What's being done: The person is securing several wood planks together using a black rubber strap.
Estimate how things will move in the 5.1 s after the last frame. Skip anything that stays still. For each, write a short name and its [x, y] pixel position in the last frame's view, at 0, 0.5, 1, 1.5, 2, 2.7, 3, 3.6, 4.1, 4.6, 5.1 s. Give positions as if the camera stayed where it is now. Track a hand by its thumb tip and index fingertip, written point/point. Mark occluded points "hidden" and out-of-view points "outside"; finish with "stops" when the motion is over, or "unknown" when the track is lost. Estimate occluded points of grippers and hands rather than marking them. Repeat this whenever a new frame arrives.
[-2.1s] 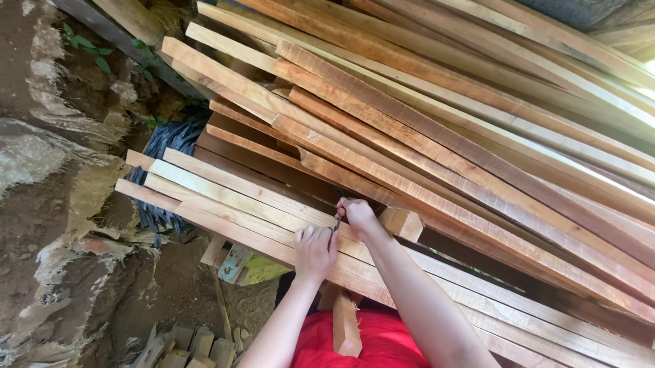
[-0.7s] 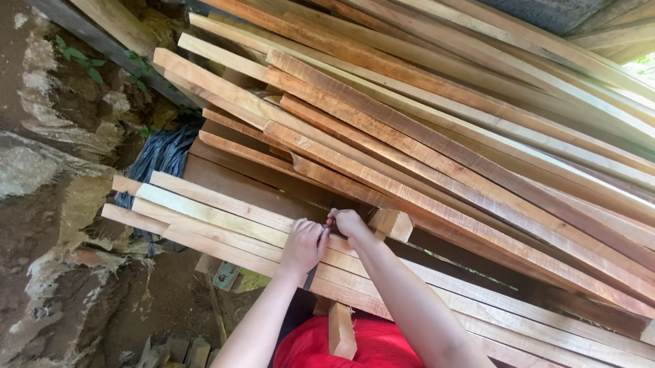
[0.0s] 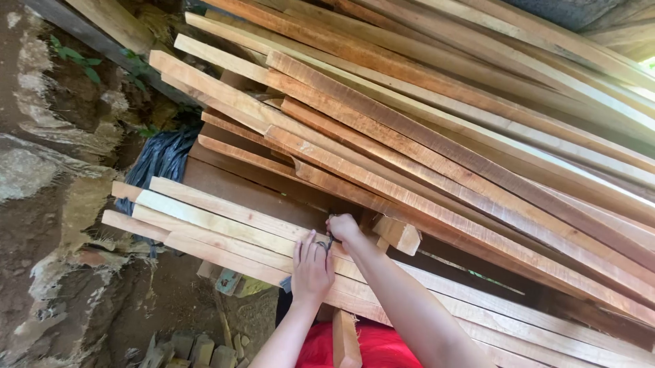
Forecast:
black rubber strap: [330, 243] [329, 244] [331, 250] [330, 247] [328, 263] [338, 254] [329, 257] [334, 242] [329, 249] stops
left hand: [331, 253]/[326, 251] [330, 251]/[324, 256] [332, 254]/[326, 269] [329, 254]/[324, 268] [314, 297]/[315, 322] [328, 262]/[344, 266] [322, 243]/[317, 251] [331, 253]/[333, 262] [328, 260]/[323, 268] stops
right hand: [329, 217]/[325, 225] [335, 216]/[331, 219] [327, 218]/[324, 224] [326, 214]/[324, 223] [332, 213]/[330, 218] [334, 215]/[334, 219] [334, 212]/[335, 213] [339, 213]/[335, 213] [336, 213]/[331, 218] [333, 217]/[329, 222] [332, 239]/[332, 240]

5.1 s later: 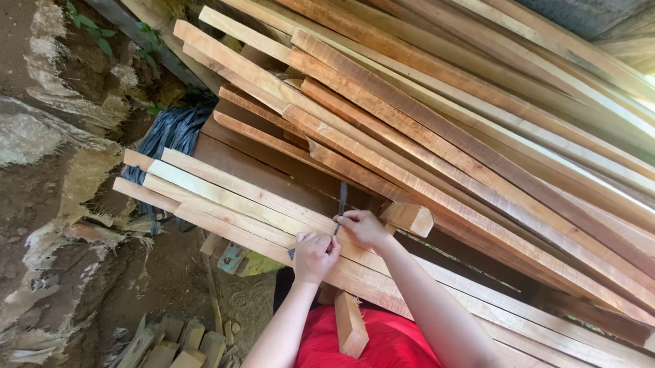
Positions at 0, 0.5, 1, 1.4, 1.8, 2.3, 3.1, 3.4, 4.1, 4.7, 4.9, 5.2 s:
black rubber strap: [337, 225] [338, 225] [338, 228] [337, 230] [337, 232] [335, 237] [333, 243] [337, 227] [337, 213] stops
left hand: [334, 238]/[329, 247] [335, 237]/[329, 249] [335, 239]/[330, 249] [336, 238]/[331, 247] [336, 239]/[331, 248] [323, 259]/[326, 272] [304, 290]/[302, 303] [269, 228]/[264, 234] [333, 204]/[329, 182] [336, 216]/[330, 214] [334, 213]/[330, 213] [334, 209]/[329, 208]
right hand: [338, 218]/[338, 221] [341, 214]/[340, 220] [343, 201]/[338, 209] [336, 204]/[333, 210] [333, 206]/[331, 214] [335, 203]/[333, 211] [344, 194]/[340, 204] [337, 196]/[336, 201] [334, 207]/[332, 214] [337, 206]/[335, 211] [338, 206]/[337, 208] [340, 211]/[336, 203]

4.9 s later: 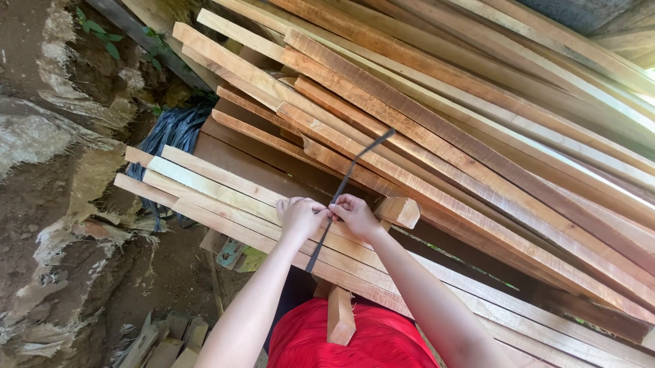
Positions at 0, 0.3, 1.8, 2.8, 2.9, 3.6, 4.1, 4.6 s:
left hand: [328, 213]/[324, 213] [328, 209]/[323, 208] [316, 200]/[311, 202] [319, 185]/[322, 186] [321, 181]/[324, 182] [337, 190]/[337, 191] [338, 213]/[330, 217] [336, 213]/[335, 213]
right hand: [332, 206]/[332, 208] [333, 211]/[329, 203] [334, 240]/[343, 241] [345, 214]/[337, 216] [346, 212]/[338, 217] [330, 209]/[332, 205] [341, 196]/[336, 204] [341, 192]/[337, 198]

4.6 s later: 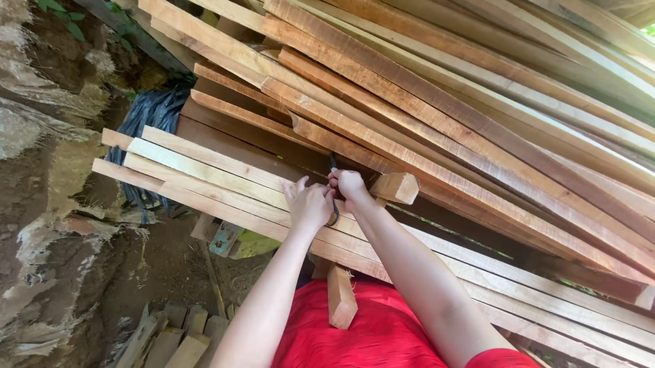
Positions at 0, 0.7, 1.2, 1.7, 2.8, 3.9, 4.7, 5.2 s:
black rubber strap: [335, 204] [337, 204] [329, 201] [329, 201] [339, 195] [341, 196] [342, 187] [341, 181]
left hand: [331, 192]/[330, 193] [332, 192]/[332, 193] [296, 224]/[286, 226] [298, 225]/[296, 222] [333, 204]/[334, 198] [333, 205]/[336, 200] [336, 200]/[337, 197] [334, 188]/[332, 192]
right hand: [335, 171]/[331, 177] [335, 166]/[331, 174] [313, 209]/[337, 210] [309, 210]/[326, 206] [340, 185]/[337, 188] [345, 190]/[342, 194] [345, 173]/[346, 176] [347, 190]/[338, 193]

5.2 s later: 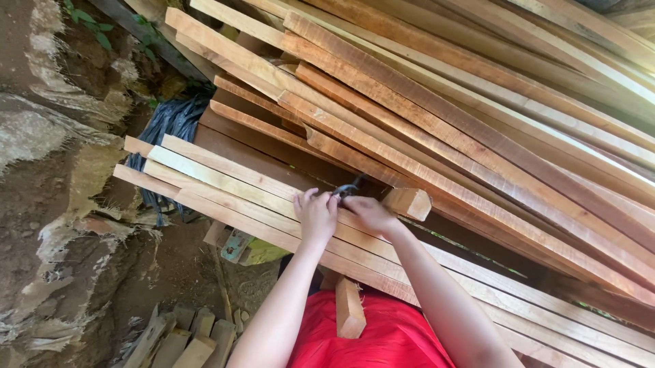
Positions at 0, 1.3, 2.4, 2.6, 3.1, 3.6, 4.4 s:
black rubber strap: [343, 191] [342, 204] [335, 203] [335, 200] [337, 202] [340, 190] [331, 201]
left hand: [335, 198]/[334, 201] [341, 217]/[340, 214] [336, 217]/[334, 220] [335, 213]/[333, 217] [337, 218]/[336, 220] [339, 196]/[335, 207] [333, 212]/[333, 214]
right hand: [349, 200]/[340, 203] [337, 186]/[336, 197] [334, 182]/[332, 195] [335, 191]/[335, 204] [341, 190]/[336, 201] stops

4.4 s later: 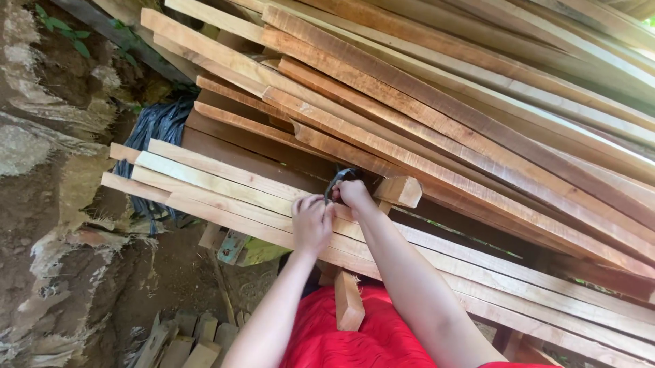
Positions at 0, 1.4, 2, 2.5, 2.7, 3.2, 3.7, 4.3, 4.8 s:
left hand: [332, 205]/[332, 207] [338, 216]/[336, 212] [322, 186]/[324, 196] [332, 169]/[327, 175] [334, 187]/[331, 189] [332, 194]/[325, 195] [331, 188]/[328, 192] [333, 190]/[328, 192] [334, 194]/[331, 194]
right hand: [341, 186]/[335, 192] [339, 176]/[337, 186] [337, 170]/[333, 179] [333, 185]/[334, 195] [334, 186]/[333, 192] [336, 187]/[334, 193] [336, 191]/[337, 188] [336, 193]/[337, 200] [340, 198]/[348, 199]

